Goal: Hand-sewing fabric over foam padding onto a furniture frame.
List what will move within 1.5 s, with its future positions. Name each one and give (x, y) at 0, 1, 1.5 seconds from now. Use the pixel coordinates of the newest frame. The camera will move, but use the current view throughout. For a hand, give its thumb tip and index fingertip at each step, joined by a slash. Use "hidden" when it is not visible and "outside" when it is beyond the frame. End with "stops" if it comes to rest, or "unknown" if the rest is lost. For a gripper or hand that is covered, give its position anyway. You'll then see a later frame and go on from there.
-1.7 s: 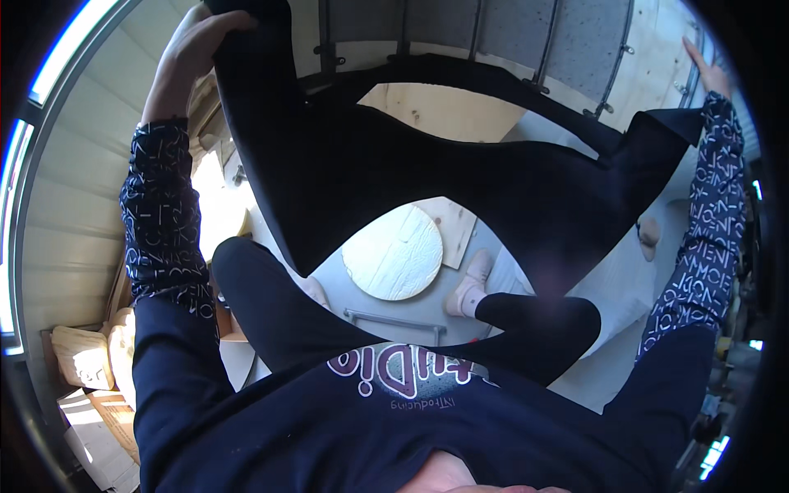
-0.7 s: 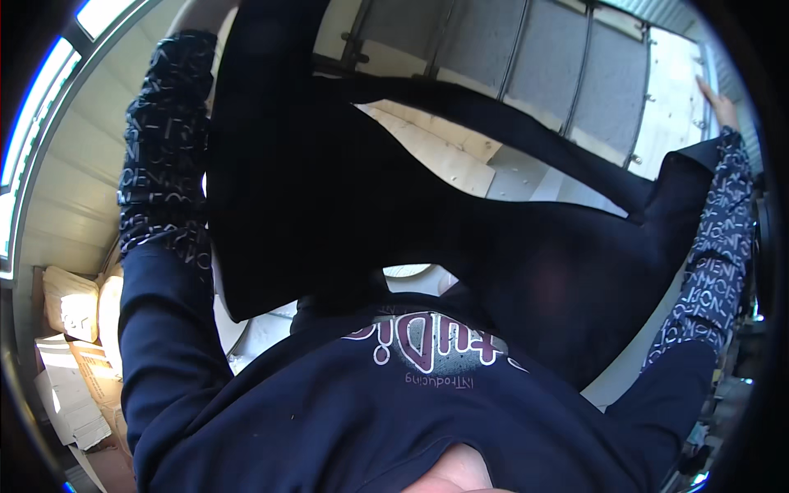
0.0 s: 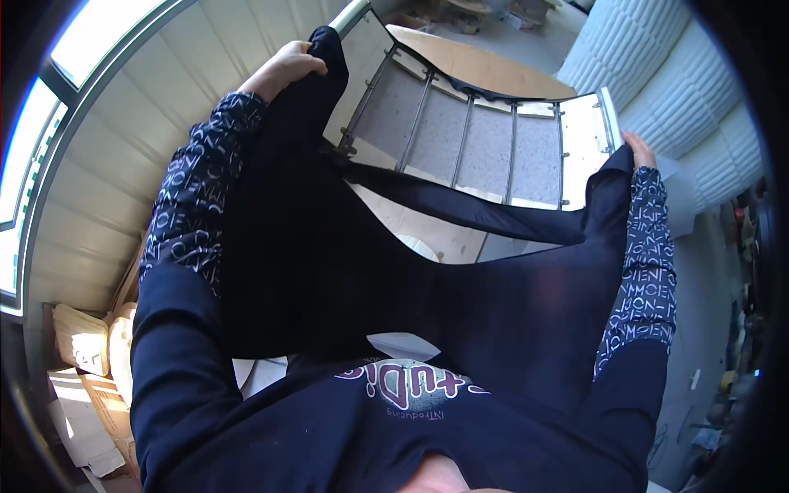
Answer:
black upholstered chair frame: (444, 271) (424, 197) (457, 188)
left hand: (319, 71)/(314, 63) (325, 149)/(309, 140) (347, 158)/(332, 155)
right hand: (616, 126)/(615, 126) (544, 163)/(555, 137) (580, 123)/(575, 92)

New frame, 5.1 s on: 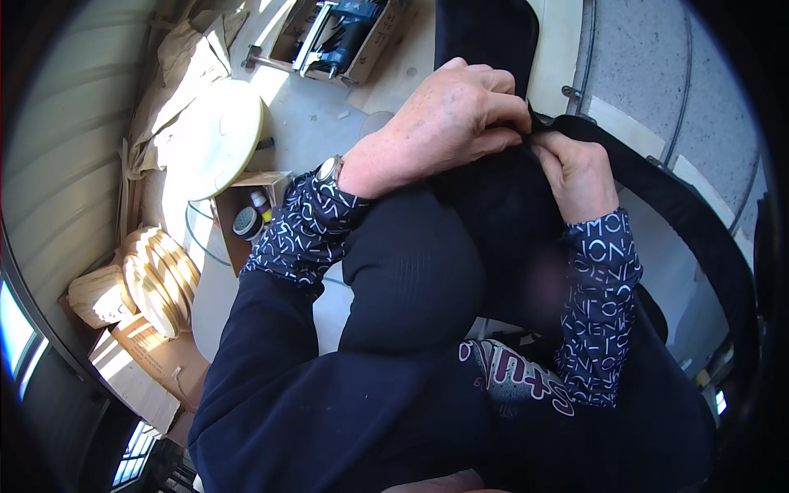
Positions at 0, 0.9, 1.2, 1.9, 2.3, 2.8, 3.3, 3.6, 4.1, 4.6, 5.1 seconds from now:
left hand: (514, 135)/(519, 125) (513, 130)/(528, 122) (521, 139)/(531, 139) (505, 141)/(507, 134) (510, 138)/(514, 131) (506, 132)/(511, 125) (506, 133)/(512, 123) (516, 120)/(540, 118) (507, 104)/(528, 96) (497, 105)/(510, 98) (488, 135)/(495, 131)
right hand: (536, 144)/(533, 134) (540, 152)/(543, 143) (538, 166)/(541, 158) (538, 153)/(542, 143) (541, 152)/(546, 140) (552, 159)/(552, 138) (556, 157)/(557, 141) (557, 163)/(559, 147) (553, 153)/(555, 137) (547, 154)/(546, 142) (536, 153)/(539, 147)

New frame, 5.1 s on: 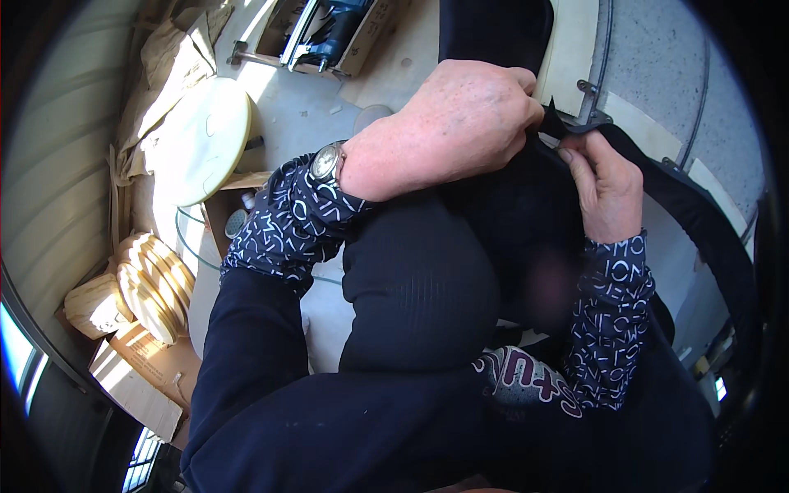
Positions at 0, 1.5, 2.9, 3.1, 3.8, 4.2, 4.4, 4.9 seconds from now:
left hand: (516, 126)/(523, 121) (518, 130)/(528, 121) (519, 126)/(525, 116) (527, 123)/(526, 112) (533, 126)/(531, 116) (529, 124)/(533, 117) (529, 125)/(528, 118) (533, 127)/(538, 112)
right hand: (567, 148)/(571, 142) (569, 146)/(568, 136) (570, 145)/(568, 131) (570, 146)/(568, 135) (583, 152)/(579, 141) (580, 154)/(578, 146) (578, 159)/(575, 150) (573, 147)/(571, 139)

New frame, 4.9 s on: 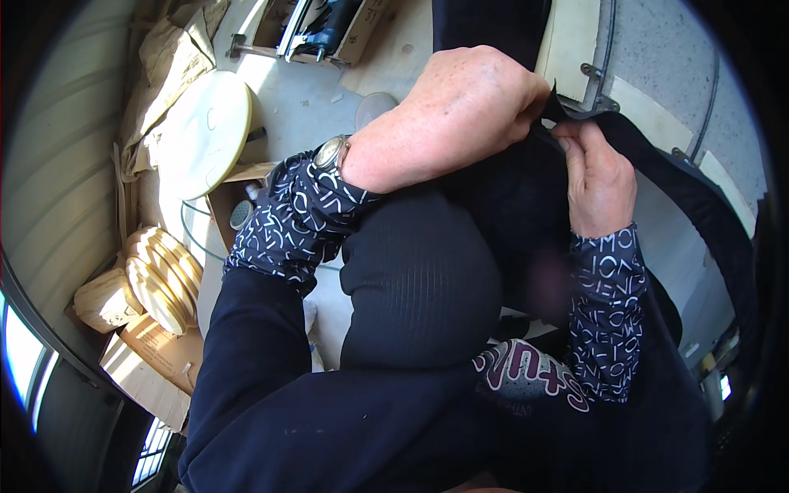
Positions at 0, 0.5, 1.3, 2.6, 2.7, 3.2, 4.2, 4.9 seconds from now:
sewing needle with black thread: hidden hidden (510, 84) (110, 118) (216, 34) hidden hidden hidden
left hand: (523, 115)/(528, 100) (532, 113)/(537, 102) (497, 66)/(492, 62) (147, 93)/(142, 93) (211, 43)/(218, 37) (492, 96)/(492, 87) (527, 109)/(534, 103) (520, 110)/(523, 101)
right hand: (567, 136)/(565, 127) (570, 130)/(566, 117) (569, 119)/(567, 103) (573, 116)/(570, 100) (564, 124)/(562, 104) (578, 122)/(577, 98) (575, 124)/(573, 97) (569, 125)/(564, 97)

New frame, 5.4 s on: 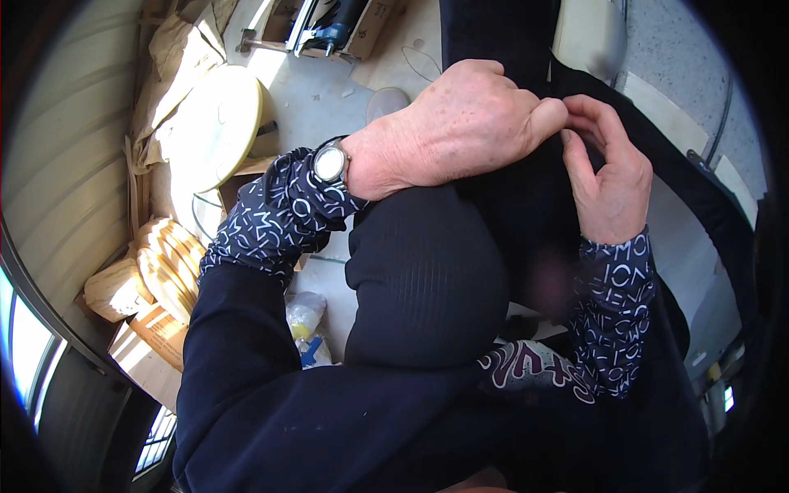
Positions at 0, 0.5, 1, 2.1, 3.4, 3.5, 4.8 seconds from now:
sewing needle with black thread: hidden hidden (568, 145) (297, 38) hidden hidden (524, 113)
left hand: (525, 128)/(528, 121) (521, 135)/(515, 134) (550, 125)/(559, 117) (292, 25)/(313, 9) (515, 113)/(531, 107) (514, 108)/(524, 102) (505, 103)/(508, 96)
right hand: (570, 130)/(570, 98) (552, 133)/(556, 120) (584, 144)/(591, 144) (602, 116)/(605, 92) (555, 134)/(558, 123) (554, 133)/(556, 120) (554, 127)/(552, 117)

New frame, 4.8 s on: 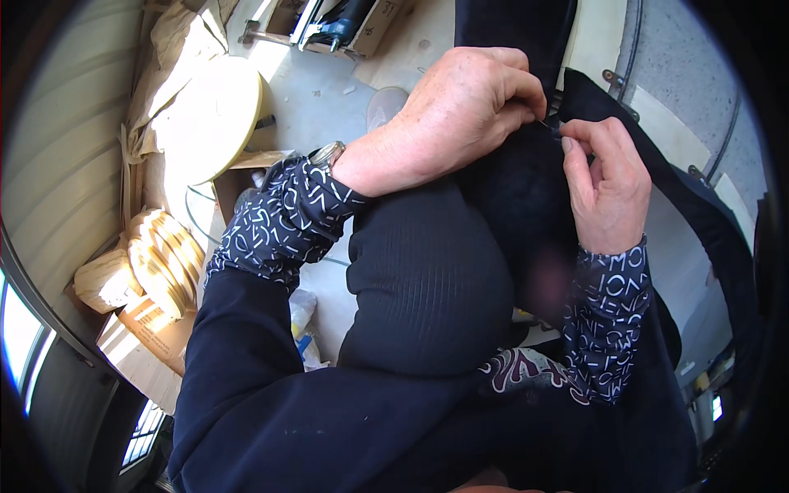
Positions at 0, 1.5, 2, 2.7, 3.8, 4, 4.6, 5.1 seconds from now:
left hand: (529, 112)/(532, 105) (523, 125)/(530, 117) (514, 124)/(521, 116) (531, 114)/(538, 109) (538, 102)/(540, 96) (531, 105)/(533, 98) (508, 122)/(518, 112) (495, 124)/(513, 113)
right hand: (574, 139)/(572, 129) (557, 140)/(560, 132) (563, 151)/(558, 140) (564, 167)/(559, 147) (565, 166)/(552, 138) (578, 142)/(577, 131) (548, 123)/(551, 109) (553, 124)/(548, 96)

